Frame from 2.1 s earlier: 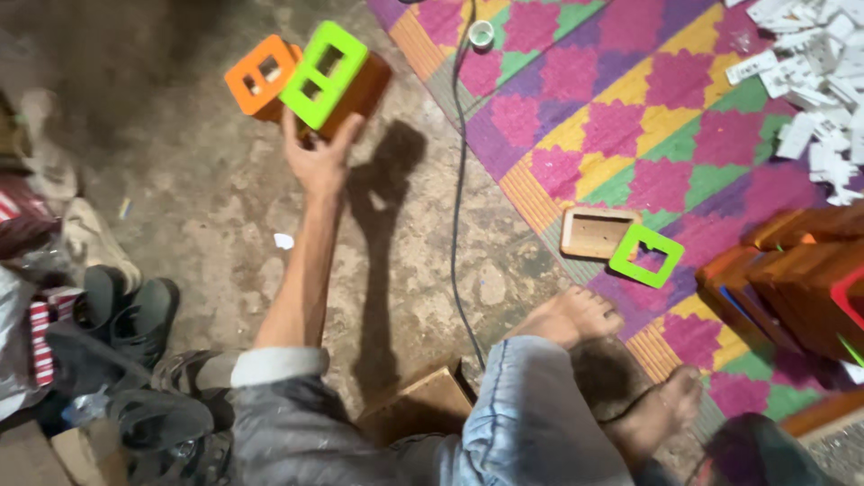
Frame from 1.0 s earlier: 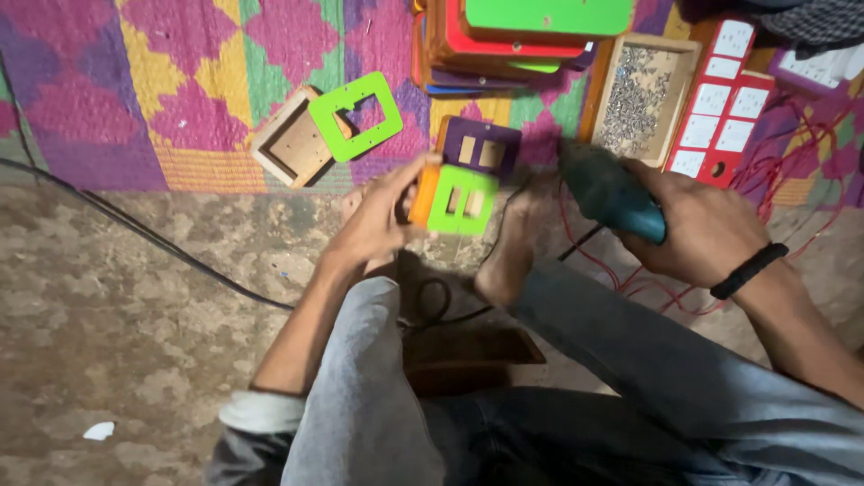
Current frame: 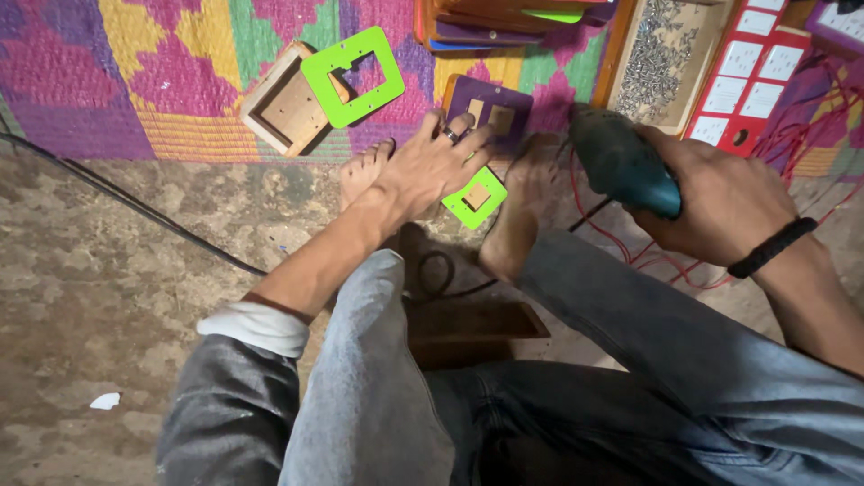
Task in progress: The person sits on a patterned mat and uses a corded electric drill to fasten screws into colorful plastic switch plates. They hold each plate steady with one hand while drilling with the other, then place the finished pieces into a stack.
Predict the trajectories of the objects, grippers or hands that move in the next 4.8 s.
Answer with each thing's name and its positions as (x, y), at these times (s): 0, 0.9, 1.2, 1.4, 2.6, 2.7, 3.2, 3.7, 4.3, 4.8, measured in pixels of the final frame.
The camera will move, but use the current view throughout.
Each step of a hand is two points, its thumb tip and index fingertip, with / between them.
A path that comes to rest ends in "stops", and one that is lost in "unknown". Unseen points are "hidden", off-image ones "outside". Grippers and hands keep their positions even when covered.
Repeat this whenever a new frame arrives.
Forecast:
teal corded electric drill: (624, 162) (624, 161) (632, 154) (637, 152) (653, 150) (654, 150) (659, 138) (622, 94) (592, 96) (586, 84)
lime green two-slot switch plate: (474, 196) (488, 163) stops
orange-sided wooden box base: (477, 197) (491, 166) (488, 167) stops
wooden box with purple switch plate: (487, 113) (487, 113) (487, 113) (487, 113) (471, 103) (471, 105) (479, 106) (481, 100) (471, 109) (476, 109)
left hand: (451, 170)/(485, 146) (470, 176)/(490, 131) (469, 177)/(489, 140) (473, 176)/(490, 137) (458, 152)/(458, 111) (458, 149)/(458, 110) (480, 126)/(458, 77) (487, 94)/(482, 67) (479, 99)/(476, 73) (481, 97)/(474, 71)
right hand: (638, 207)/(640, 125) (639, 211)/(634, 129) (651, 206)/(651, 121) (657, 206)/(656, 119) (666, 203)/(679, 158) (666, 205)/(681, 158) (665, 189)/(672, 157) (623, 152)/(643, 115) (603, 157)/(635, 115) (595, 132)/(634, 81)

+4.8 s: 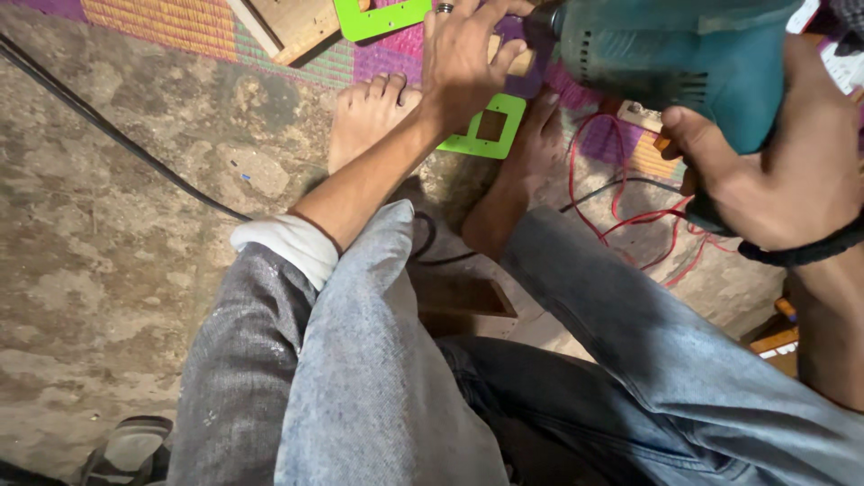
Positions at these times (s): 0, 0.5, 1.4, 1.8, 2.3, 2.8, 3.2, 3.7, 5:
teal corded electric drill: (682, 57) (675, 78) (618, 133) (622, 126) (647, 126) (629, 131) (613, 137) (602, 134) (584, 197)
lime green two-slot switch plate: (485, 126) (485, 126) (485, 126) (486, 124) (491, 119) (469, 116) (479, 127) stops
left hand: (518, 44)/(522, 9) (515, 28)/(520, 10) (466, 31)/(470, 33) (473, 75)/(485, 67) (491, 99)/(491, 75) (450, 62)/(451, 48) (461, 95)/(470, 78) (466, 105)/(479, 84) (461, 99)/(471, 77)
right hand: (678, 113)/(733, 67) (674, 137)/(719, 84) (628, 199)/(659, 151) (633, 193)/(676, 136) (658, 189)/(688, 134) (645, 199)/(660, 140) (625, 201)/(647, 144) (610, 193)/(642, 136) (626, 258)/(621, 186)

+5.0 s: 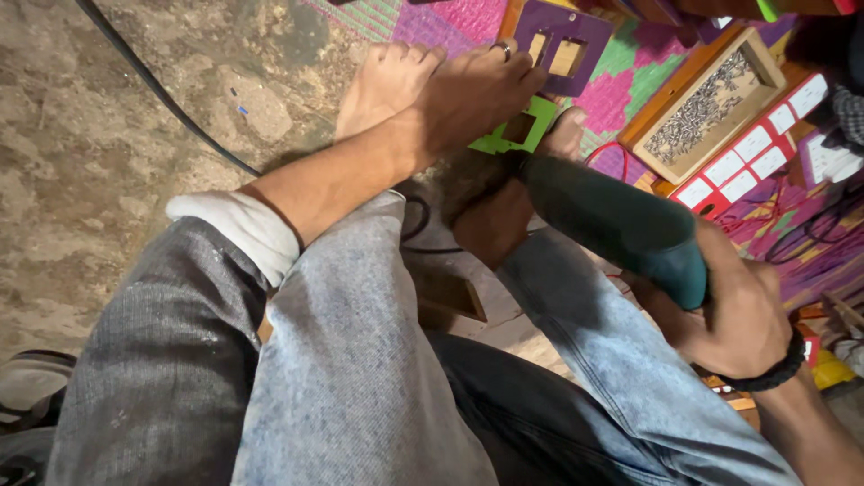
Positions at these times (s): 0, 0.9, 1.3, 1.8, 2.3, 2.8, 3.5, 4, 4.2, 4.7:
teal corded electric drill: (618, 223) (612, 222) (596, 222) (565, 244) (579, 242) (675, 194) (658, 208) (680, 180) (683, 183) (693, 185)
lime green two-slot switch plate: (517, 128) (516, 130) (509, 128) (494, 126) (511, 116) (510, 120) (536, 116) (536, 116) (536, 116) (530, 168)
orange-sided wooden box base: (518, 128) (516, 131) (510, 130) (502, 129) (515, 125) (506, 109) (493, 84) (503, 119) (506, 132) (515, 162)
wooden box with purple switch plate: (558, 49) (558, 49) (558, 49) (558, 49) (558, 49) (558, 49) (558, 49) (544, 38) (529, 44) (511, 81)
left hand: (510, 92)/(529, 72) (524, 85)/(522, 70) (529, 90)/(520, 72) (525, 60)/(506, 58) (464, 107)/(463, 101) (478, 109)/(464, 110) (797, 147)/(850, 92) (537, 114)/(605, 74) (537, 109)/(586, 72) (495, 201)/(565, 120)
right hand: (645, 291)/(660, 221) (631, 283)/(651, 220) (625, 282)/(643, 209) (617, 300)/(614, 230) (628, 301)/(634, 230) (691, 258)/(733, 184) (665, 256)/(691, 178) (699, 245)/(723, 163) (698, 247)/(727, 162) (699, 250)/(731, 158)

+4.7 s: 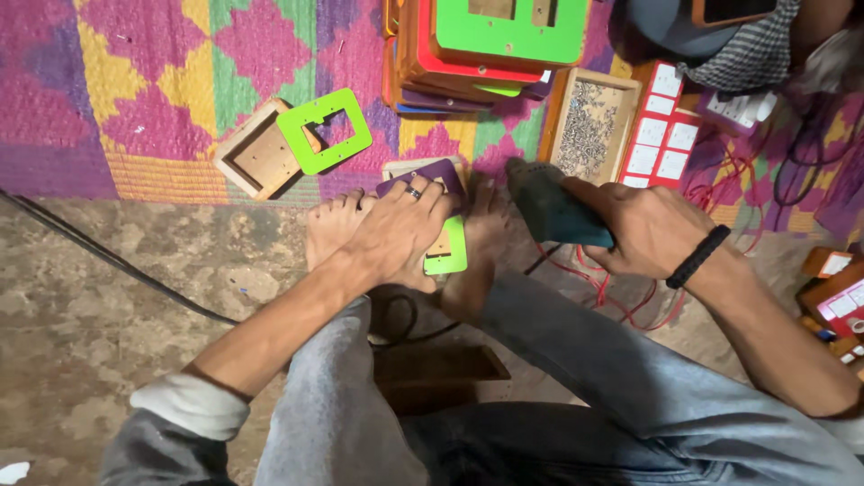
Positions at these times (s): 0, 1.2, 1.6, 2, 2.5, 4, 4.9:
teal corded electric drill: (553, 205) (580, 179) (576, 181) (580, 182) (576, 185) (568, 191) (569, 188)
lime green two-slot switch plate: (440, 247) (545, 86) (459, 128) (396, 159) stops
orange-sided wooden box base: (437, 246) (530, 87) (443, 151) (377, 199) stops
wooden box with purple switch plate: (421, 189) outside outside outside hidden outside outside
left hand: (426, 283)/(440, 207) (530, 160)/outside (555, 86)/outside (559, 28)/outside unknown
right hand: (593, 248)/(565, 175) (602, 214)/(588, 153) (597, 214)/(586, 150) (599, 220)/(589, 153) (598, 223)/(587, 157) stops

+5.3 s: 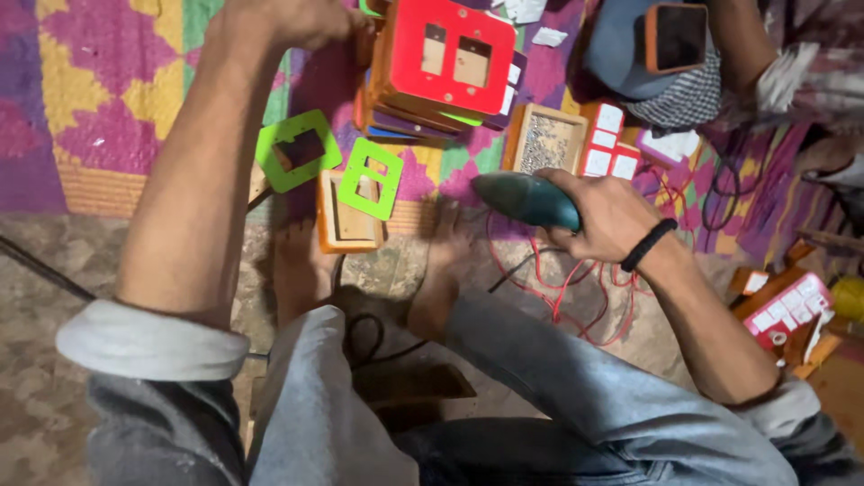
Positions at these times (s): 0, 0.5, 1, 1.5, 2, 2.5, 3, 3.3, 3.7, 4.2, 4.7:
teal corded electric drill: (529, 200) (530, 198) (531, 196) (526, 196) (529, 197) (532, 196) (526, 197) (523, 198) (531, 190) (507, 158) (503, 157)
lime green two-slot switch plate: (370, 178) (370, 178) (370, 178) (356, 186) (359, 209) (361, 216) (360, 219) (358, 220) (363, 215) hidden hidden
orange-sided wooden box base: (348, 213) (348, 213) (348, 213) (348, 213) (348, 213) (348, 213) (358, 229) (354, 231) (361, 227) hidden hidden
left hand: (335, 23)/(333, 38) (349, 53)/(355, 53) unknown
right hand: (558, 226)/(541, 173) (558, 223)/(540, 170) (560, 222)/(542, 167) (556, 224)/(537, 169) (558, 220)/(538, 170) (554, 227)/(539, 172) (546, 228)/(533, 174) (547, 229)/(534, 173) (549, 222)/(537, 168) (526, 193)/(520, 143) (526, 202)/(529, 161)

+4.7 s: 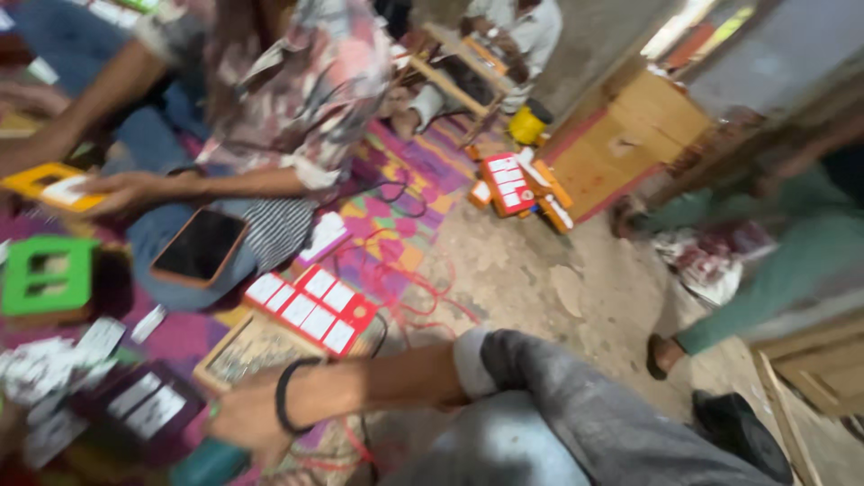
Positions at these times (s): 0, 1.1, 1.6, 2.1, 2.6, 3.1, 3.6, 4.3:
teal corded electric drill: (209, 463) hidden hidden (346, 390) (319, 475) (316, 474) (311, 485) (316, 468)

